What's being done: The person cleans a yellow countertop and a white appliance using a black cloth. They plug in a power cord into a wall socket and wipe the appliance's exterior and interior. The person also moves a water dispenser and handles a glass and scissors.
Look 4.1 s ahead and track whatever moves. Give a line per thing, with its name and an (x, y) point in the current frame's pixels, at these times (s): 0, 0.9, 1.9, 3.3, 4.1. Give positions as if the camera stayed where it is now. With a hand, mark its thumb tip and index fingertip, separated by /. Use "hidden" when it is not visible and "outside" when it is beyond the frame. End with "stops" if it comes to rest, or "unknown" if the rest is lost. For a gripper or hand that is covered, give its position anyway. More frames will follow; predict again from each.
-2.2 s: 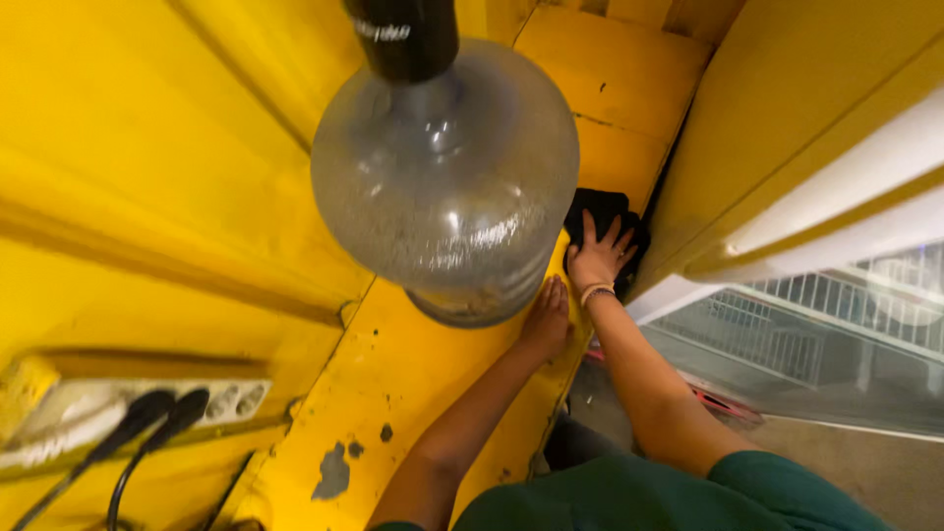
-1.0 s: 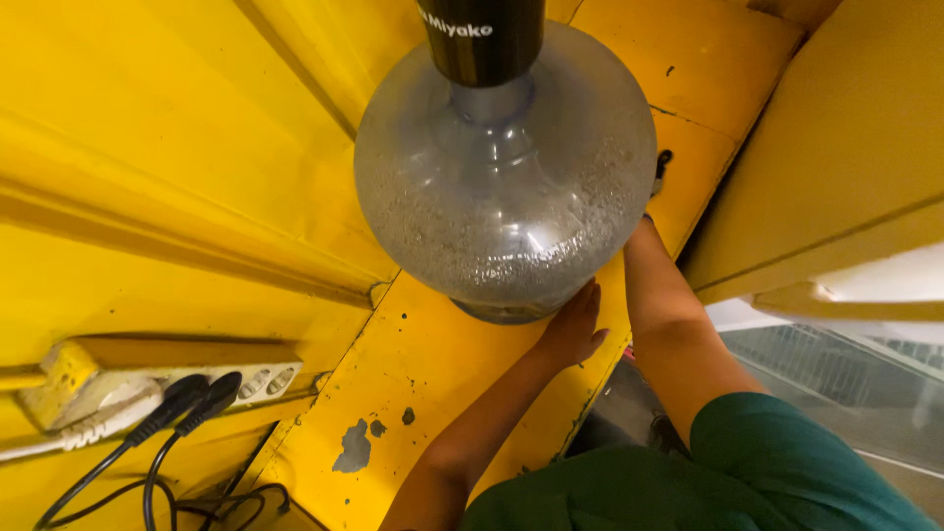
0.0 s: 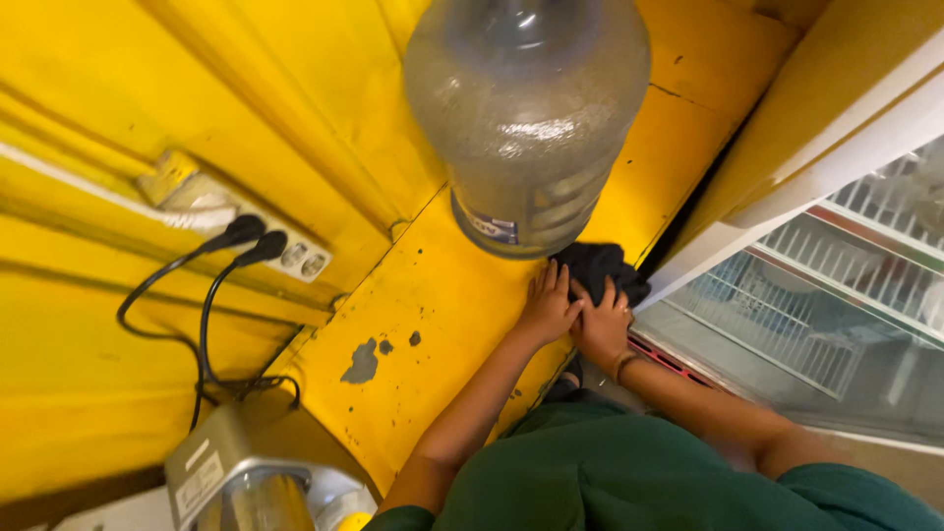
black cloth: (600, 271) (401, 397) (418, 428) stops
black power cord with plug: (205, 313) (205, 313) (205, 313) (217, 335) (205, 350)
left hand: (582, 302)/(562, 265) (421, 430)/(387, 415) (389, 403)/(378, 395) (249, 293)/(228, 278) (211, 288)/(221, 279)
right hand: (571, 315)/(574, 283) (440, 426)/(407, 428) (463, 476)/(461, 480) (266, 274)/(279, 261) (279, 272)/(289, 260)

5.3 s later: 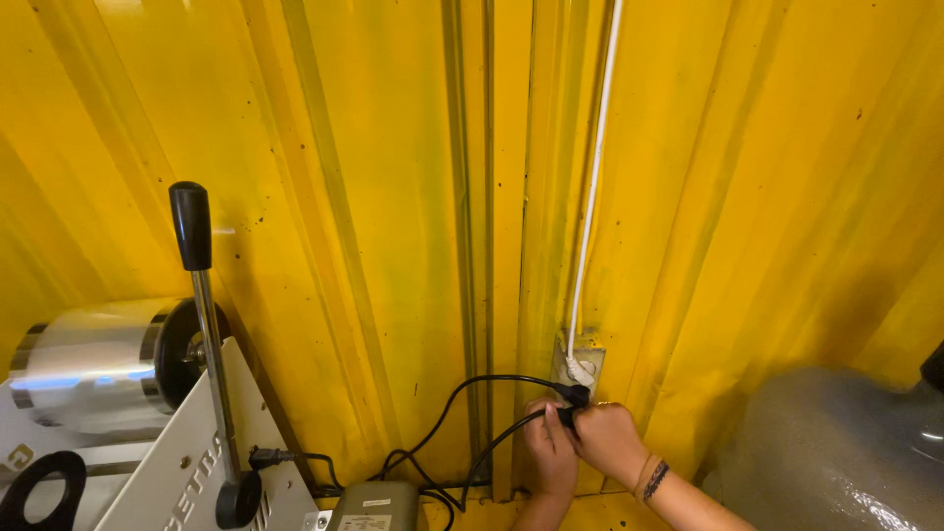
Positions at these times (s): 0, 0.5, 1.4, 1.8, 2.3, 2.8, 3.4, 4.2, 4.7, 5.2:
black power cord with plug: (493, 442) (485, 438) (495, 435) (485, 441) (463, 430) (457, 393) (456, 386) (461, 392) (460, 382) (454, 388)
left hand: (550, 408)/(557, 408) (545, 407)/(552, 413) (558, 421)/(555, 405) (549, 421)/(556, 421) (544, 429)/(550, 423) (539, 392)/(540, 374) (532, 380)/(543, 383) (547, 380)/(548, 384) stops
right hand: (564, 428)/(582, 431) (570, 433)/(583, 432) (563, 424)/(579, 425) (567, 435)/(575, 437) (580, 461)/(604, 467) (557, 403)/(577, 398) stops

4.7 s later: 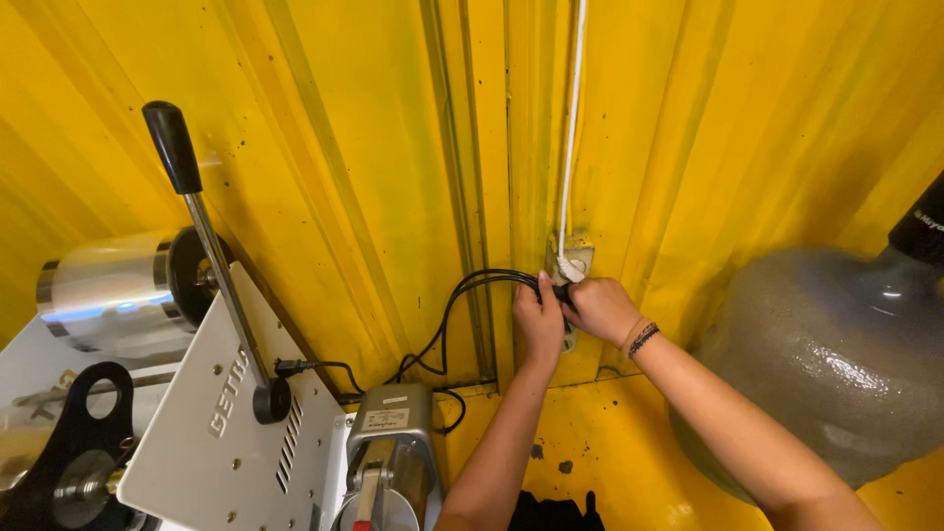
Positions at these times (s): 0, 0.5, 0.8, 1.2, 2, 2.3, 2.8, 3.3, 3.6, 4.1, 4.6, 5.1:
black power cord with plug: (463, 291) (458, 296) (459, 294) (463, 298) (468, 323) (474, 331) (426, 348) (339, 287) (354, 356) (288, 317) (305, 326) (310, 387)
black power cord with plug: (450, 299) (447, 298) (449, 298) (451, 299) (458, 322) (458, 346) (406, 364) (307, 305) (303, 367) (227, 293) (228, 297) (247, 374)
left hand: (543, 274)/(549, 285) (547, 274)/(551, 283) (562, 276)/(555, 281) (566, 283)/(551, 284) (571, 336)/(559, 331) (582, 365)/(572, 348) (503, 393)/(495, 372) (341, 341)/(332, 335) (224, 240)/(221, 264) (57, 130)/(53, 152) (39, 162)/(63, 189) (176, 373)/(160, 404)
right hand: (564, 305)/(582, 304) (561, 301)/(581, 299) (565, 299)/(587, 294) (571, 304)/(582, 302) (579, 368)/(597, 359) (594, 409)/(617, 403) (537, 390)/(515, 374) (391, 338)/(360, 317) (290, 269)/(262, 240) (189, 202)/(162, 138) (218, 238)/(183, 182) (236, 337)/(191, 306)

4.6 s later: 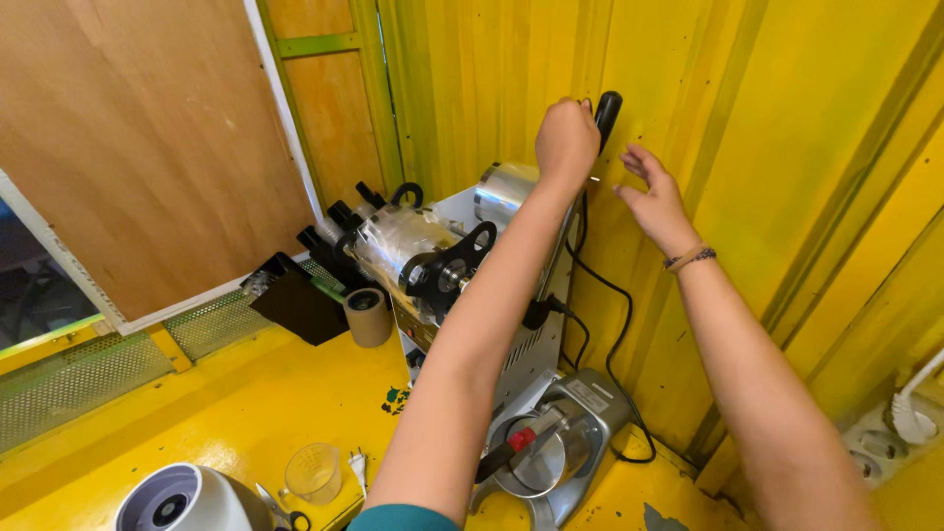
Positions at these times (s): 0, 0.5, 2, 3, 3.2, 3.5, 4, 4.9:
black power cord with plug: (605, 280) (585, 313) (589, 330) (607, 337) stops
black power cord with plug: (583, 229) (567, 273) (546, 285) (538, 282) stops
left hand: (590, 101)/(581, 120) (554, 240)/(530, 251) (524, 352)/(507, 359) (619, 473)/(606, 416) (621, 513)/(611, 450) outside/(619, 495) outside outside
right hand: (618, 189)/(628, 148) (580, 250)/(575, 216) (581, 376)/(570, 356) (649, 452)/(639, 422) (676, 481)/(665, 457) outside/(685, 525) outside outside

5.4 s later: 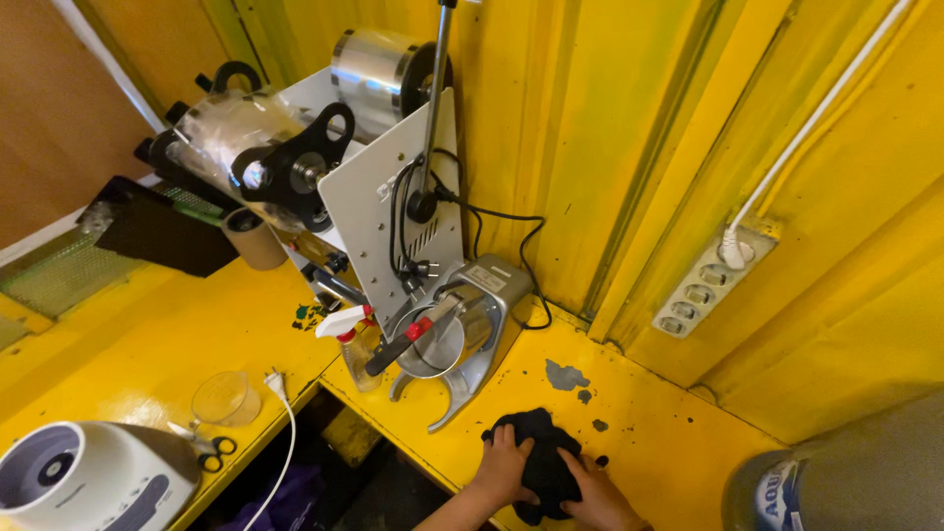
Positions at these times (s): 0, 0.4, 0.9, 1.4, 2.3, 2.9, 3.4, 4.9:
black cloth: (543, 462) (527, 467) (447, 461) (339, 489) outside outside stops
left hand: (534, 503)/(531, 439) (521, 486)/(512, 455) (443, 483)/(431, 467) (331, 508)/(314, 506) outside outside outside (194, 522)/outside
right hand: (562, 510)/(560, 446) (535, 516)/(523, 440) (461, 487)/(442, 445) (344, 505)/(325, 477) outside outside outside (280, 411)/(286, 394)

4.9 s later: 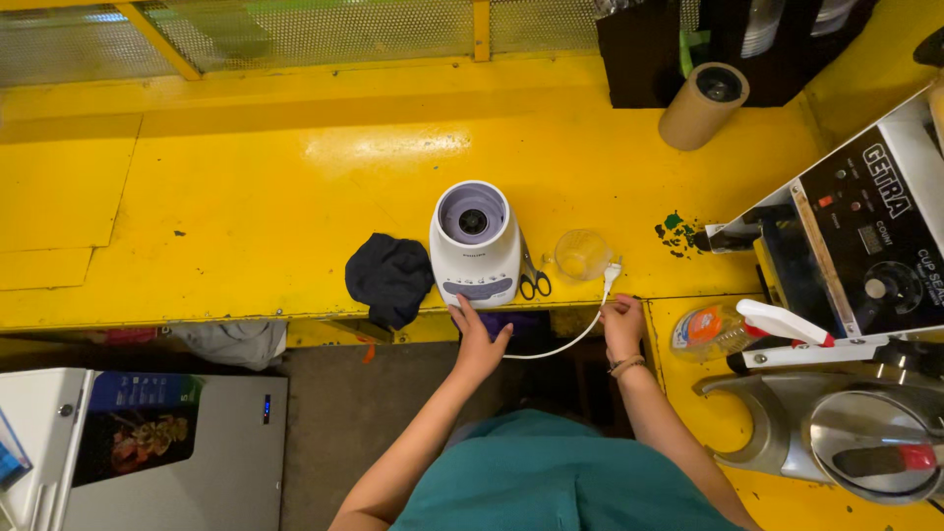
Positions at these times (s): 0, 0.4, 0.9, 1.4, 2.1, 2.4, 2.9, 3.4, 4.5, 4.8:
white power cord with plug: (563, 348) (561, 346) (557, 339) (556, 338) (556, 339) (551, 342) (540, 345) (543, 344) (493, 334) (473, 345)
left hand: (510, 327)/(455, 296) (516, 339)/(460, 306) (516, 349)/(464, 315) (529, 348)/(505, 325) (530, 346)/(514, 352) (520, 342)/(506, 341) (479, 323)/(424, 314) (463, 314)/(411, 306) (505, 316)/(500, 302) (451, 310)/(466, 310)
right hand: (604, 302)/(616, 292) (602, 299)/(614, 290) (606, 293)/(618, 276) (603, 300)/(616, 280) (588, 307)/(599, 319) (569, 308)/(579, 316) (538, 313)/(540, 313) (584, 305)/(607, 295) (508, 334)/(502, 318) (486, 338)/(483, 324)

